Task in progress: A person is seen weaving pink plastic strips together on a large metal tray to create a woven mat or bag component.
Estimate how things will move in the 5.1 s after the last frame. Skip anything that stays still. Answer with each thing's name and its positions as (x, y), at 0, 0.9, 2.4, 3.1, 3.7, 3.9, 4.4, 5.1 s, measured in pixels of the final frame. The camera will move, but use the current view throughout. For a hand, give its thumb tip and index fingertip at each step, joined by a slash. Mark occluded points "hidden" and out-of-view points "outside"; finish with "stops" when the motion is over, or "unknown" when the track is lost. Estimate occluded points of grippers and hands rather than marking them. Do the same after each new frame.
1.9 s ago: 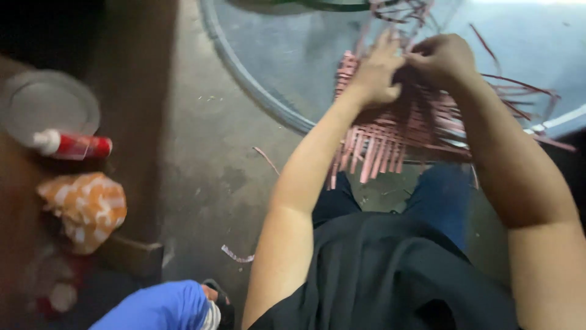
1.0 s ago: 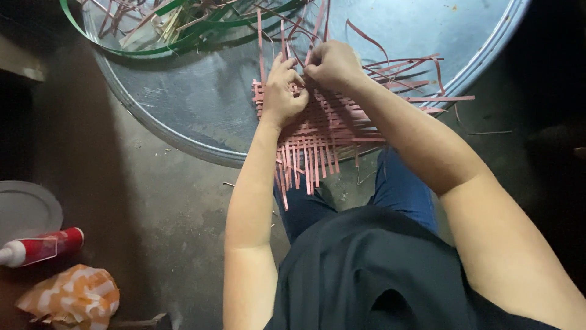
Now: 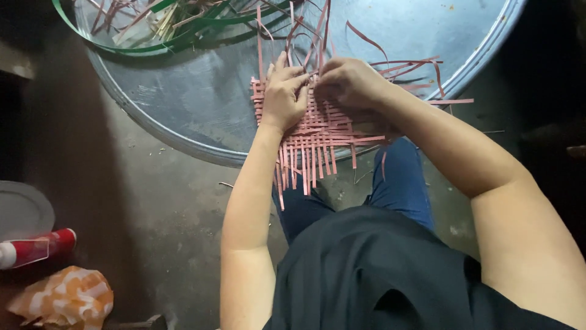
left hand: (305, 86)/(310, 76) (304, 84)/(298, 56) (313, 87)/(317, 70) (312, 86)/(316, 75) (309, 83)/(312, 74) (306, 78)/(308, 66) (307, 81)/(308, 78) (307, 82)/(309, 78)
right hand: (317, 93)/(313, 88) (318, 114)/(322, 118) (317, 124)/(318, 121) (307, 166)/(315, 142) (314, 129)/(309, 124) (321, 132)/(318, 123) (314, 139)/(319, 133) (313, 148)/(324, 141)

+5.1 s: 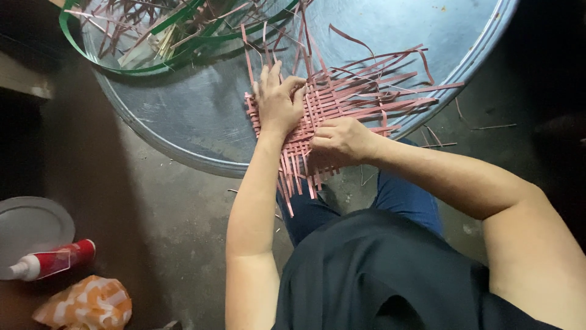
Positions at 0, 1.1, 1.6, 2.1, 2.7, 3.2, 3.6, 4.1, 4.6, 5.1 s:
left hand: (302, 89)/(304, 85) (303, 87)/(297, 87) (296, 90)/(296, 90) (298, 92)/(294, 76) (296, 88)/(294, 91) stops
right hand: (310, 155)/(320, 148) (348, 157)/(339, 149) (307, 87)/(309, 85) (300, 83)/(308, 83) (302, 87)/(307, 84) (307, 83)/(307, 86) (310, 85)/(310, 86) (302, 90)/(307, 88) (308, 83)/(305, 84) (314, 82)/(307, 84)

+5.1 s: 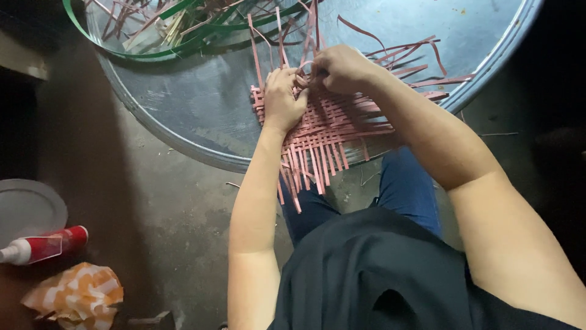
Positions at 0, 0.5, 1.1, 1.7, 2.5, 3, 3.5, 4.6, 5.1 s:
pink woven mat of plastic strips: (315, 118) (315, 118) (320, 118) (365, 104) (329, 118) (326, 117) (327, 117) (326, 123) (322, 118)
left hand: (306, 91)/(303, 86) (300, 87)/(285, 66) (319, 104)/(318, 97) (369, 83)/(369, 78) (321, 118)/(327, 117) (330, 140)/(338, 137) (336, 163)/(342, 162) (325, 115)/(320, 106) (321, 114)/(320, 105)
right hand: (326, 78)/(319, 81) (312, 87)/(312, 84) (315, 81)/(316, 78) (372, 65)/(375, 63) (329, 126)/(327, 66) (332, 121)/(325, 66) (328, 122)/(324, 67) (336, 113)/(332, 103) (335, 168)/(324, 159)

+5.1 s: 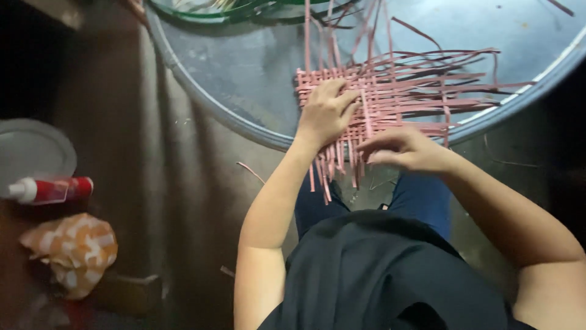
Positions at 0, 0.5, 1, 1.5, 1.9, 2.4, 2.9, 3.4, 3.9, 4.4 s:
right hand: (368, 158)/(358, 148) (382, 154)/(377, 139) (370, 163)/(366, 155) (369, 152)/(370, 151) (377, 109)/(378, 110) (372, 157)/(377, 157) (378, 92)/(371, 88) (384, 145)/(386, 144) (372, 143)/(367, 144) (368, 90)/(374, 86)

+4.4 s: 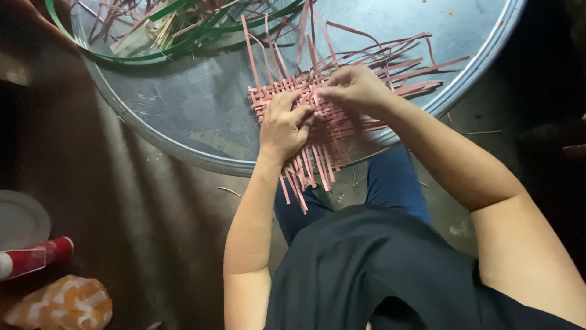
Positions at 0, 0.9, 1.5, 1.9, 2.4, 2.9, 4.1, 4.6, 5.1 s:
left hand: (315, 118)/(312, 110) (315, 117)/(309, 109) (314, 118)/(310, 108) (316, 118)/(308, 113) (316, 105)/(308, 108) (306, 101)/(302, 108) (305, 104)/(300, 108) (310, 100)/(304, 106) (313, 99)/(303, 109)
right hand: (317, 98)/(322, 94) (313, 96)/(326, 103) (313, 102)/(320, 102) (315, 105)/(315, 102) (311, 104)/(318, 102) (314, 105)/(324, 106) stops

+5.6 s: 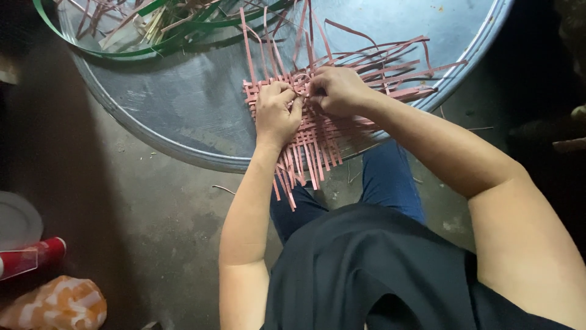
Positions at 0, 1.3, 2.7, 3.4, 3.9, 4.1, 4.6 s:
left hand: (305, 95)/(294, 105) (302, 98)/(296, 104) (308, 112)/(298, 104) (308, 104)/(305, 103) (304, 97)/(303, 98) (306, 92)/(305, 92) (304, 92)/(305, 89)
right hand: (311, 100)/(314, 98) (313, 101)/(311, 101) (313, 93)/(310, 93) (326, 108)/(327, 99) (324, 156)/(327, 145) (323, 135)/(319, 124) (317, 122)/(314, 112)

